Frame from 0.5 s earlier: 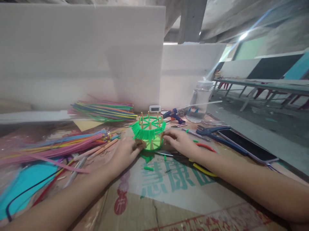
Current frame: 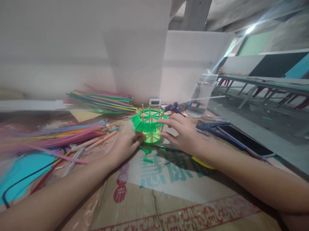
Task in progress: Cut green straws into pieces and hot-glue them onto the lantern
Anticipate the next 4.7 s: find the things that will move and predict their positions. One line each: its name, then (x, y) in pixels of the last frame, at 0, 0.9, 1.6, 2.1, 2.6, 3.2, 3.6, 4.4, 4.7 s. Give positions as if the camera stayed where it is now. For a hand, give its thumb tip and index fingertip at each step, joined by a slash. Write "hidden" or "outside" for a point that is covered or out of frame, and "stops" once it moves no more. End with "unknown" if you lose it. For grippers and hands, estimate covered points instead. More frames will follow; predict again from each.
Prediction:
left hand: (144, 138)/(144, 140) (142, 135)/(142, 138) (139, 132)/(138, 135) (140, 134)/(137, 138) (141, 135)/(141, 137) (144, 137)/(143, 139) (144, 137)/(143, 139) (144, 137)/(143, 140) (138, 135)/(140, 135)
right hand: (160, 133)/(157, 123) (162, 127)/(165, 126) (190, 211)/(168, 203) unknown

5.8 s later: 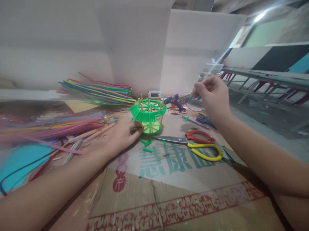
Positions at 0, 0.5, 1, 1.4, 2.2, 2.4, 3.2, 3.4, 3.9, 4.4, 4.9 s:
right hand: (195, 83)/(202, 86) (182, 95)/(183, 93) (164, 117)/(160, 111) (155, 121)/(156, 111) (160, 119)/(153, 118) (160, 119)/(152, 117) (179, 100)/(181, 103) (178, 102)/(179, 103) (181, 102)/(181, 98) (174, 102)/(179, 107) (163, 116)/(161, 112)

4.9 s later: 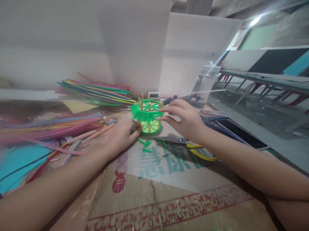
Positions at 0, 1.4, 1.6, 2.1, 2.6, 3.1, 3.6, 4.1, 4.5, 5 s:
left hand: (140, 129)/(141, 130) (141, 130)/(142, 130) (141, 129)/(142, 130) (139, 128)/(140, 130) (133, 127)/(137, 126) (135, 127)/(138, 126) (135, 128)/(138, 126) (136, 128)/(138, 128) stops
right hand: (162, 116)/(160, 113) (162, 120)/(151, 119) (162, 120)/(152, 116) (168, 111)/(172, 111) (166, 119)/(165, 120) (165, 119)/(165, 120) (169, 122)/(168, 122) (168, 117)/(166, 118) (172, 103)/(169, 115) (171, 101)/(171, 105)

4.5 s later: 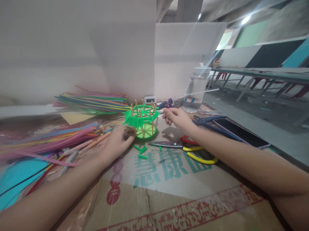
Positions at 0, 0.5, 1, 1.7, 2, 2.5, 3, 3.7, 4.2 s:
green straw lantern: (142, 121) (142, 122) (141, 122) (141, 122) (140, 121) (142, 122) (141, 122) (136, 122) (136, 122)
left hand: (133, 135)/(135, 134) (134, 134)/(134, 135) (132, 131)/(131, 135) (132, 132)/(132, 135) (132, 132)/(132, 135) (132, 131)/(132, 135) (130, 132)/(129, 133) (138, 139)/(140, 124) (119, 122)/(122, 131)
right hand: (164, 108)/(164, 119) (164, 105)/(164, 109) (164, 107)/(163, 110) (154, 102)/(150, 102) (149, 108)/(149, 110) (166, 97)/(169, 100) (166, 102)/(169, 108) (151, 112)/(138, 114) (153, 108)/(146, 110)

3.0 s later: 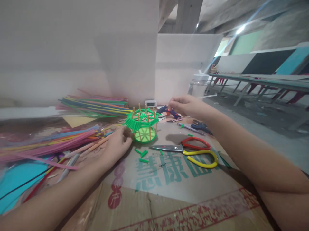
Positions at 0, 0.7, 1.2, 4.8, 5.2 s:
left hand: (131, 136)/(130, 136) (140, 143)/(142, 128) (123, 126)/(125, 135) (131, 138)/(130, 137) (134, 138)/(135, 137)
right hand: (167, 107)/(169, 113) (153, 116)/(141, 118) (156, 114)/(148, 115) unknown

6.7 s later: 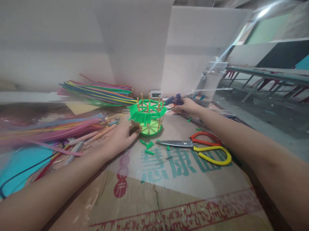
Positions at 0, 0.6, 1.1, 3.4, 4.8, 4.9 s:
blue hot glue gun: (176, 101) (193, 97) (187, 113) (186, 120) stops
right hand: (174, 108)/(175, 105) (184, 108)/(184, 109) (176, 120)/(182, 126) (175, 127)/(174, 119) (176, 128)/(177, 121) (176, 128)/(177, 121)

